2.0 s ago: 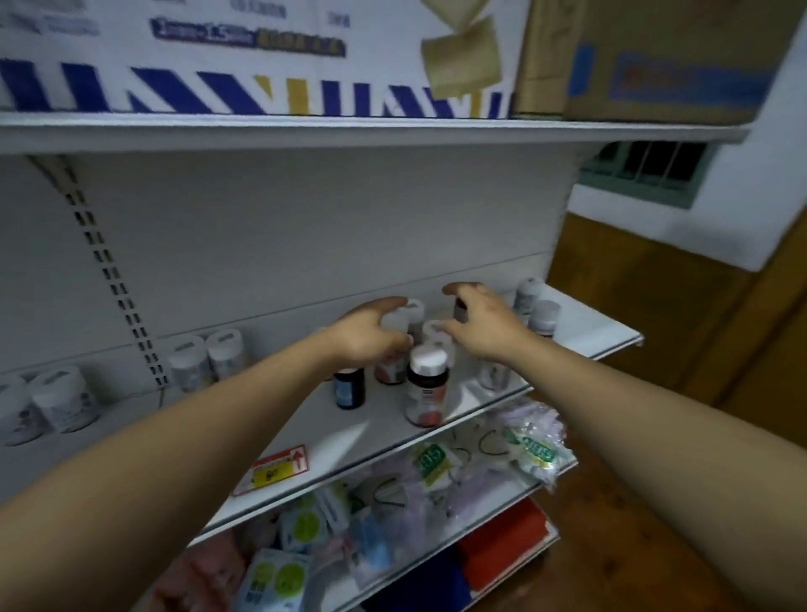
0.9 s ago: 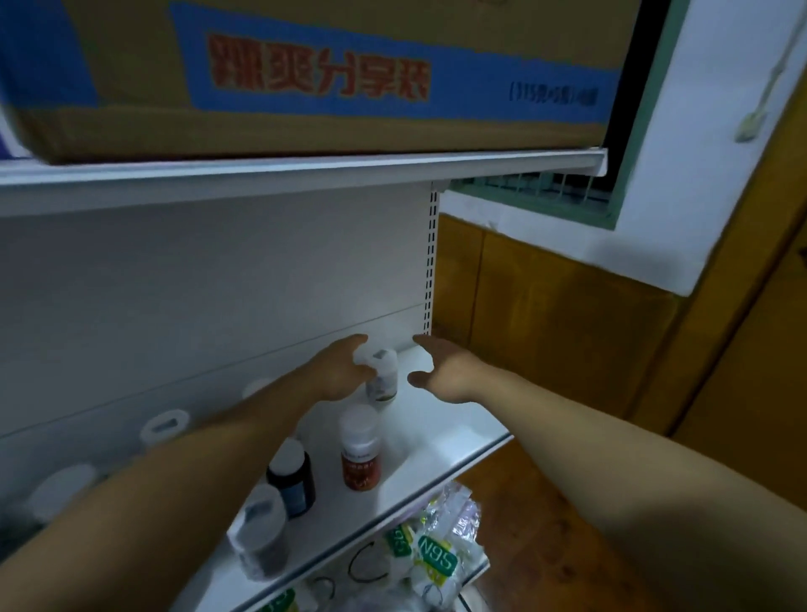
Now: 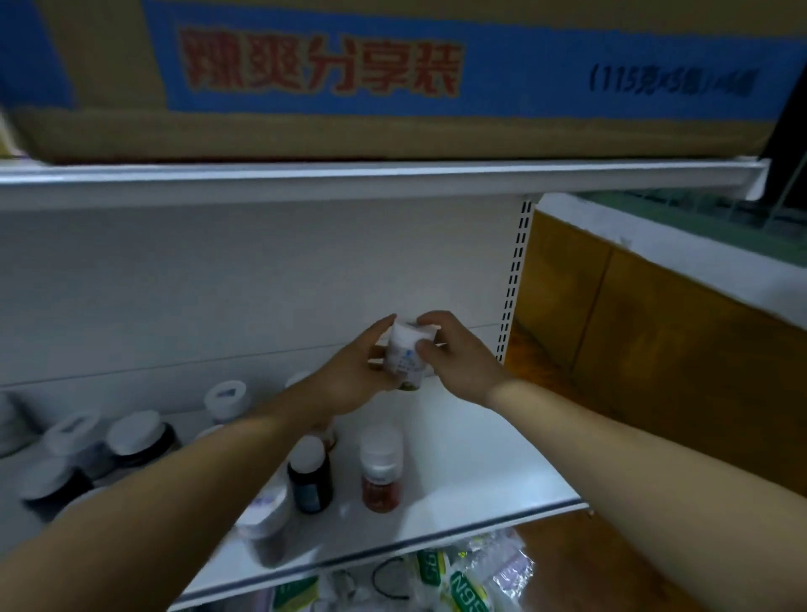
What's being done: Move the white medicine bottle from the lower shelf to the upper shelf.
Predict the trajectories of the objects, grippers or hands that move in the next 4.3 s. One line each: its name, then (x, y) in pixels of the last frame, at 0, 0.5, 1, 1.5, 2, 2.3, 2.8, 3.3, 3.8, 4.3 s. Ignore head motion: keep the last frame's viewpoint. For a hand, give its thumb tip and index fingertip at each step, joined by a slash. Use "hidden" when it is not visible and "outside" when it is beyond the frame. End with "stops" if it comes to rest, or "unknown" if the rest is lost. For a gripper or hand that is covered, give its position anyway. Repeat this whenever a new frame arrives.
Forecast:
white medicine bottle with gold-trimmed label: (406, 355) (246, 363) (133, 366) (32, 412) (1, 491) outside outside outside outside outside
left hand: (401, 383)/(397, 321) (237, 414)/(212, 326) (93, 455)/(25, 330) outside outside outside outside outside outside outside
right hand: (417, 338)/(415, 319) (249, 340)/(252, 301) (138, 325)/(104, 257) (110, 331)/outside outside outside outside outside outside outside

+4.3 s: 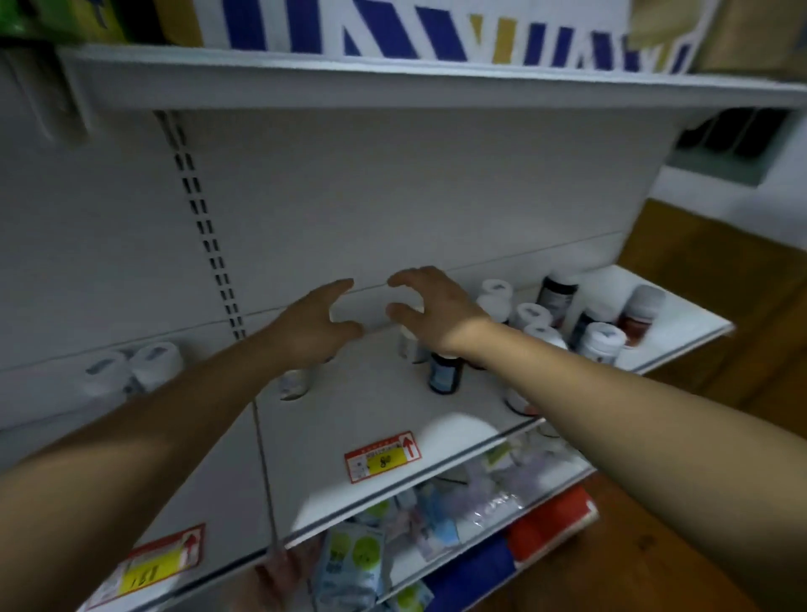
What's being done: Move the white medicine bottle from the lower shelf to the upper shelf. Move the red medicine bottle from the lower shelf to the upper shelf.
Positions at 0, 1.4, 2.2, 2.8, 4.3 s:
red medicine bottle with white cap: (639, 315) (641, 319) (785, 228) outside hidden
left hand: (366, 322)/(353, 276) (642, 310)/(625, 295) (780, 251)/(806, 178) outside unknown
right hand: (389, 301)/(388, 277) (660, 307)/(649, 285) outside outside unknown

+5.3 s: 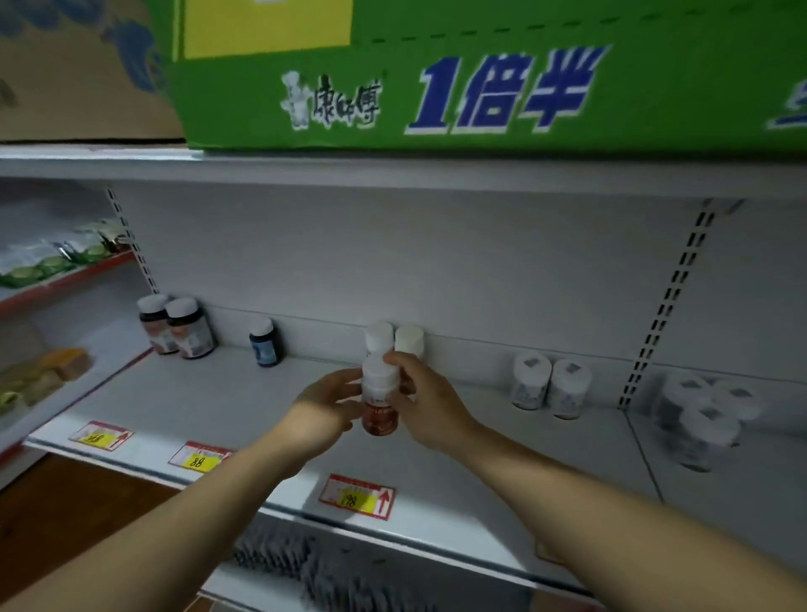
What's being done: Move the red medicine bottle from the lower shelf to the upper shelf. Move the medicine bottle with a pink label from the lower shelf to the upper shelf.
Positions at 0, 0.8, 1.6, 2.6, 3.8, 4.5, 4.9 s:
red medicine bottle with white cap: (380, 395) (370, 373) hidden hidden hidden hidden hidden
left hand: (364, 403)/(369, 369) (357, 385)/(364, 355) (618, 460)/(646, 374) outside outside unknown
right hand: (385, 387)/(381, 358) (373, 368)/(376, 344) (685, 494)/(728, 432) unknown

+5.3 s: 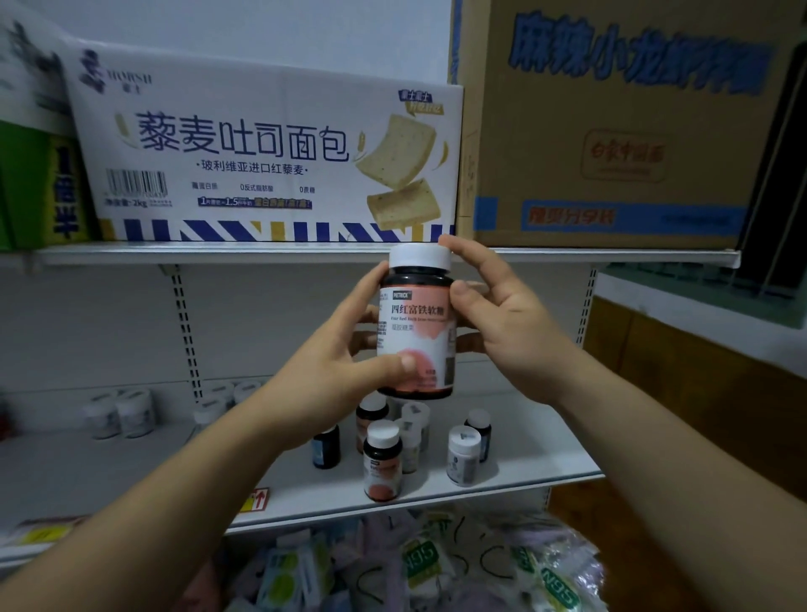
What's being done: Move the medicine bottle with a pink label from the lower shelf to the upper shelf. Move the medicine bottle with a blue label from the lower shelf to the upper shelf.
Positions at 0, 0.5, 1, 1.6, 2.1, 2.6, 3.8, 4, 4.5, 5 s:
dark medicine bottle with pink label: (416, 322) (433, 328) (251, 369) outside outside outside outside outside outside hidden
left hand: (423, 361)/(400, 250) (426, 369)/(413, 260) (262, 396)/(233, 297) outside outside outside outside outside outside outside
right hand: (446, 281)/(433, 241) (455, 290)/(448, 241) (276, 337)/(267, 277) outside outside outside outside outside outside outside

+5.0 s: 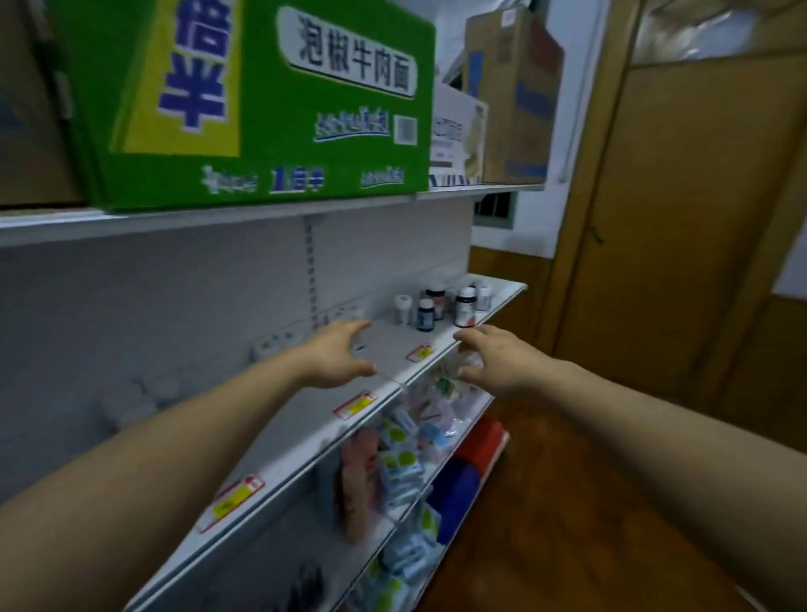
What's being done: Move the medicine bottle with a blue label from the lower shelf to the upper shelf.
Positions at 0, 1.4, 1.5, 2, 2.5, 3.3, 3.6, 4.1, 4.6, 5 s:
dark medicine bottle with blue label: (471, 295) (471, 295) (471, 295) (469, 296) (483, 252) (542, 209) (557, 205) (578, 189) (552, 222) (517, 254)
left hand: (377, 364)/(368, 316) (500, 271)/(488, 257) (490, 273)/(479, 260) (479, 290)/(471, 287) (494, 252)/(487, 237) (565, 216)/(556, 192) (575, 213)/(571, 187) (593, 202)/(583, 174) (554, 233)/(554, 204) (524, 267)/(519, 234)
right hand: (452, 369)/(452, 328) (530, 265)/(526, 253) (521, 266)/(516, 255) (482, 285)/(473, 279) (493, 237)/(490, 231) (547, 200)/(552, 184) (562, 196)/(569, 178) (580, 180)/(590, 163) (558, 219)/(565, 195) (518, 251)/(524, 226)

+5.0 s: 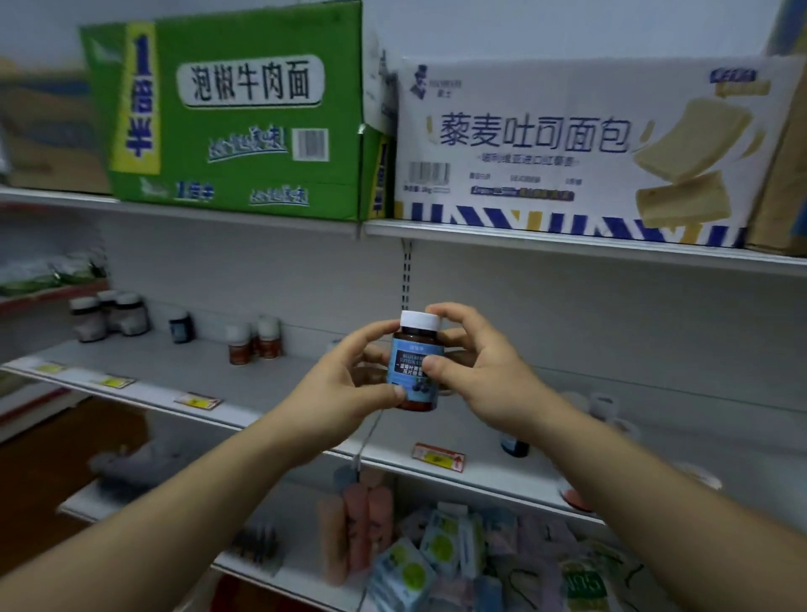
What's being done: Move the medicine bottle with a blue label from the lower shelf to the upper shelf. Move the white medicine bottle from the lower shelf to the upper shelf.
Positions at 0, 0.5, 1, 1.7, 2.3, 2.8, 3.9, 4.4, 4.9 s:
dark medicine bottle with blue label: (414, 361) (214, 330) (185, 307) (157, 335) (183, 324) (150, 313) hidden hidden hidden
left hand: (405, 391)/(411, 322) (209, 354)/(209, 299) (173, 318)/(177, 286) (141, 337)/(154, 323) (164, 334)/(177, 326) (144, 307)/(165, 294) (357, 491)/(425, 435) (603, 463)/(642, 420) (673, 485)/(697, 442)
right hand: (420, 357)/(421, 311) (224, 328)/(221, 291) (191, 306)/(188, 278) (162, 341)/(169, 323) (187, 329)/(193, 316) (165, 313)/(187, 297) (349, 597)/(439, 537) (625, 539)/(679, 495) (694, 497)/(712, 462)

